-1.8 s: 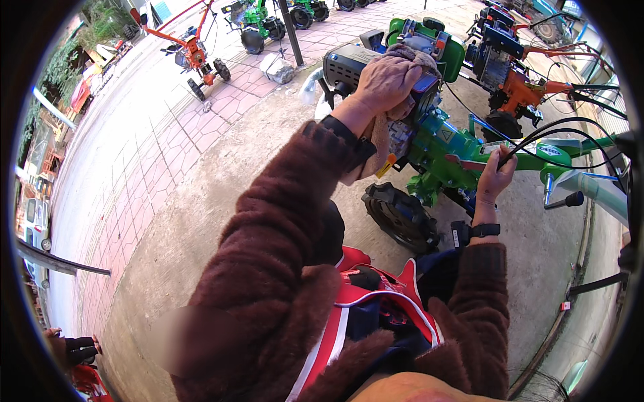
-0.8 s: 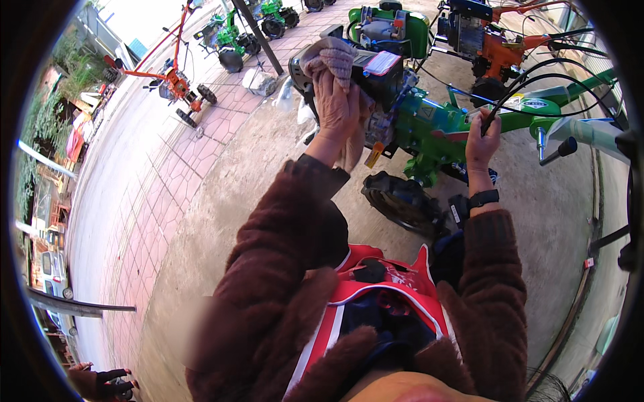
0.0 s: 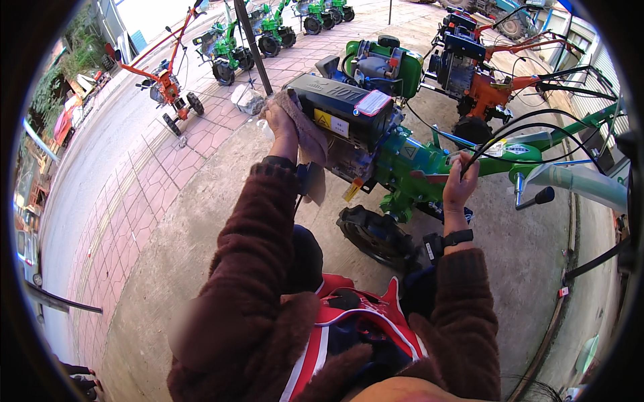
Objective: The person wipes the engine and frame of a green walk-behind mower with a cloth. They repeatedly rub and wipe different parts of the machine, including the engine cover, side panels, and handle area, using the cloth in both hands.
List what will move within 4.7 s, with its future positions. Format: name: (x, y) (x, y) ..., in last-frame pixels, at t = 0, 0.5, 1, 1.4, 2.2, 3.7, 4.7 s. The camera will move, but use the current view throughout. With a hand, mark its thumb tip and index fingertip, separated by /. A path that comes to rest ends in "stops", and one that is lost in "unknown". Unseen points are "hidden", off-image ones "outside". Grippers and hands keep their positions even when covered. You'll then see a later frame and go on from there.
grey-brown cloth: (306, 136) (299, 156) (340, 154) (353, 163) (363, 186) (371, 194) (376, 228)
left hand: (268, 97)/(281, 95) (278, 84)/(293, 90) (308, 123)/(318, 120) (329, 122)/(345, 111) (352, 153)/(375, 156) (346, 164)/(360, 159) (382, 143)/(382, 140)
right hand: (458, 160)/(461, 154) (461, 161)/(463, 154) (461, 160)/(463, 152) (456, 158)/(459, 152) (455, 156)/(457, 151) (393, 219)/(377, 214) (400, 214)/(391, 206)

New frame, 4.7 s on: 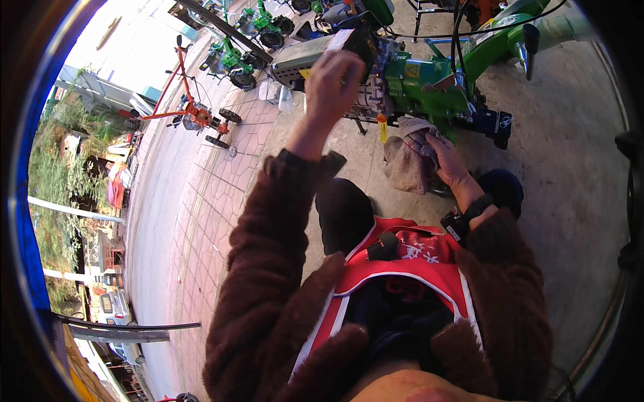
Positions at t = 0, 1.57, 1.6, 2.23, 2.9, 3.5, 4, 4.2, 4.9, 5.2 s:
grey-brown cloth: (409, 156) (372, 91) (373, 90) (423, 90) (416, 104) (408, 97) (411, 101) (407, 94) (408, 114) (378, 141)
left hand: (360, 70)/(359, 68) (334, 37)/(336, 34) (334, 36)/(336, 33) (335, 38)/(333, 38) (333, 32)/(334, 35) (329, 32)/(332, 33) (334, 33)/(333, 35) (329, 32)/(334, 41) (313, 36)/(316, 31) (383, 161)/(375, 131)
right hand: (426, 135)/(416, 130) (372, 66)/(367, 65) (368, 71)/(366, 65) (429, 87)/(424, 75) (403, 52)/(415, 51) (402, 82)/(393, 70) (394, 75)/(386, 61) (401, 84)/(395, 66) (423, 113)/(417, 105) (396, 150)/(386, 141)

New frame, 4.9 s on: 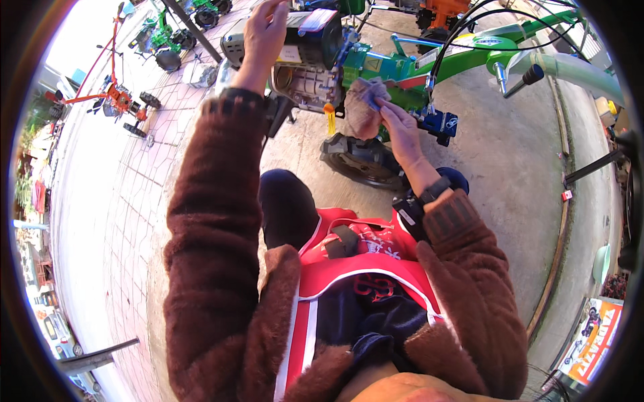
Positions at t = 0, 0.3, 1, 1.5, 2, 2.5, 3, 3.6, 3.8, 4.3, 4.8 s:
grey-brown cloth: (364, 107) (344, 134) (333, 145) (344, 136) (357, 136) (366, 148) (373, 144) (373, 151) (376, 145) (379, 143) (386, 132)
left hand: (286, 9)/(287, 5) (343, 155)/(334, 122) (311, 146)/(323, 140) (326, 103)/(313, 97) (354, 96)/(356, 78) (360, 110)/(357, 102) (356, 105)/(346, 97) (360, 121)/(358, 120) (349, 113)/(354, 111) (353, 111)/(365, 108) (364, 107)/(358, 107)
right hand: (381, 107)/(375, 99) (364, 145)/(351, 134) (366, 142)/(362, 130) (366, 149)/(359, 140) (356, 153)/(354, 150) (367, 157)/(367, 157) (378, 146)/(376, 147) (377, 143)/(376, 144) (389, 128)/(385, 131) (389, 133)/(384, 135) (404, 117)/(394, 118)

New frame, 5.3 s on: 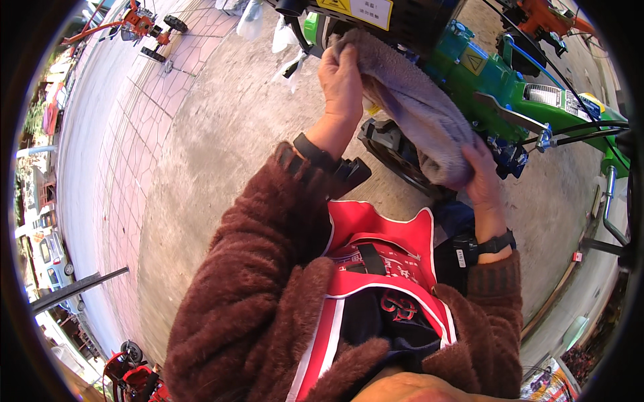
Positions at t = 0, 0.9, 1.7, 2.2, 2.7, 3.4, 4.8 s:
grey-brown cloth: (418, 109) (407, 125) (406, 126) (404, 130) (383, 135) (382, 133) (376, 118)
left hand: (358, 45)/(358, 44) (404, 70)/(373, 38) (411, 57)/(399, 35) (402, 69)/(392, 41) (364, 67)/(359, 55) (368, 63)/(363, 49) (326, 45)/(321, 37)
right hand: (469, 145)/(460, 124) (428, 148)/(420, 132) (422, 151)/(414, 133) (422, 156)/(416, 143) (398, 173)/(393, 162) (396, 172)/(391, 162) (405, 160)/(398, 145)

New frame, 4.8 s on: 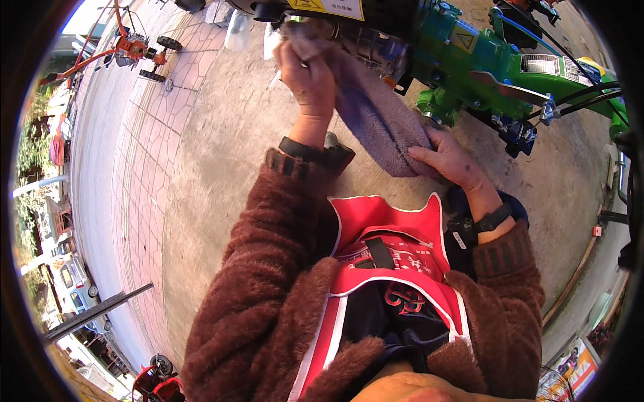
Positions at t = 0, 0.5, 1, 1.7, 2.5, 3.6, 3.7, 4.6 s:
grey-brown cloth: (374, 111) (356, 98) (349, 103) (361, 118) (381, 143) (382, 153) stops
left hand: (313, 45)/(307, 39) (296, 22)/(294, 21) (270, 20)/(288, 13) (286, 38)/(300, 29) (304, 34)/(328, 26) (362, 63)/(355, 61) (370, 61)/(355, 55) (378, 57)/(356, 37)
right hand: (409, 149)/(401, 135) (394, 153)/(396, 144) (393, 150)/(390, 143) (396, 168)/(392, 160) stops

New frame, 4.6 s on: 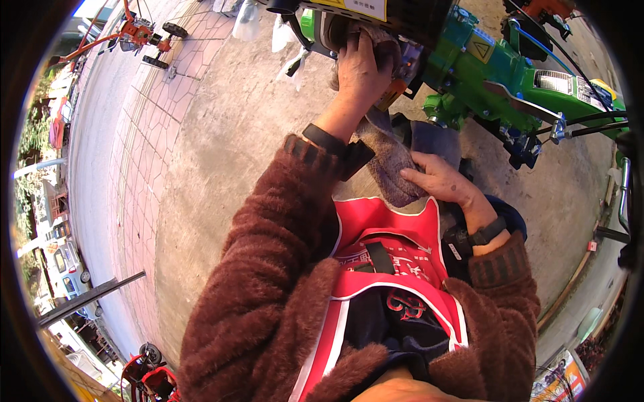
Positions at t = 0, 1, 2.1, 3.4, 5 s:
grey-brown cloth: (387, 153) (395, 153) (393, 158) (375, 131) (406, 205)
left hand: (390, 57)/(369, 35) (383, 75)/(375, 69) (385, 82)/(379, 75) (341, 70)/(347, 56) (374, 186)/(374, 159)
right hand: (402, 172)/(393, 167) (408, 173)/(398, 164) (408, 173)/(399, 166) (403, 165)/(397, 158) (416, 206)/(407, 192)

